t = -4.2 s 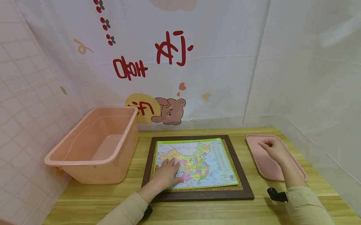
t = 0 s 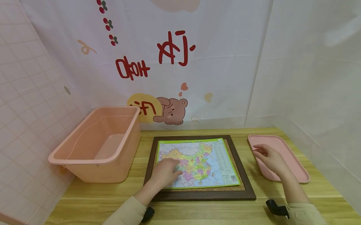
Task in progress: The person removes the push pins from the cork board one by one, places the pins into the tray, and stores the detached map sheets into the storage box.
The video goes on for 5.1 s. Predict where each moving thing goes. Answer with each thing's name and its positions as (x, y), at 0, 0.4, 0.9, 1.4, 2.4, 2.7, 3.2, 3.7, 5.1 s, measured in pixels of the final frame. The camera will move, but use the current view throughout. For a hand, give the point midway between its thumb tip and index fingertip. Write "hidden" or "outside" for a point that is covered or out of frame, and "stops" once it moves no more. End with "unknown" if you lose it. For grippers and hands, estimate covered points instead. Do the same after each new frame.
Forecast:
left hand: (182, 169) (177, 161) (166, 157) (164, 157) (159, 158) (159, 157) (158, 156) (158, 158) (159, 154)
right hand: (255, 150) (251, 150) (246, 152) (242, 155) (240, 159) stops

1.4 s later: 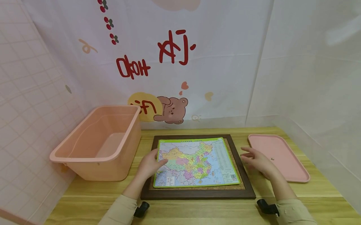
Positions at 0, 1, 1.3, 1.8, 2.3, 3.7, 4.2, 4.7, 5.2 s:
green-bordered map sheet: (194, 161) (194, 161) (194, 161) (193, 162) (193, 161) (194, 157) (194, 155) stops
left hand: (164, 156) (160, 157) (159, 156) (158, 155) (158, 157) (159, 153) stops
right hand: (242, 154) (240, 158) (240, 158) (241, 159) (241, 159) (241, 160) (241, 159) (239, 161) (241, 167)

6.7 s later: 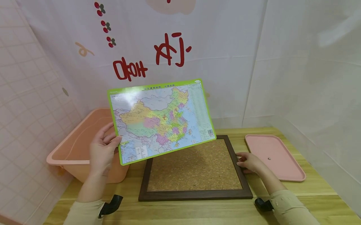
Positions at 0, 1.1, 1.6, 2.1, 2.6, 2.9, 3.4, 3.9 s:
green-bordered map sheet: (162, 121) (123, 114) (113, 114) (96, 113) (85, 115) (81, 115) (76, 116) (81, 120)
left hand: (117, 130) (78, 128) (68, 130) (52, 135) (41, 137) (36, 139) (29, 138) (27, 132)
right hand: (238, 160) (238, 160) (244, 165) stops

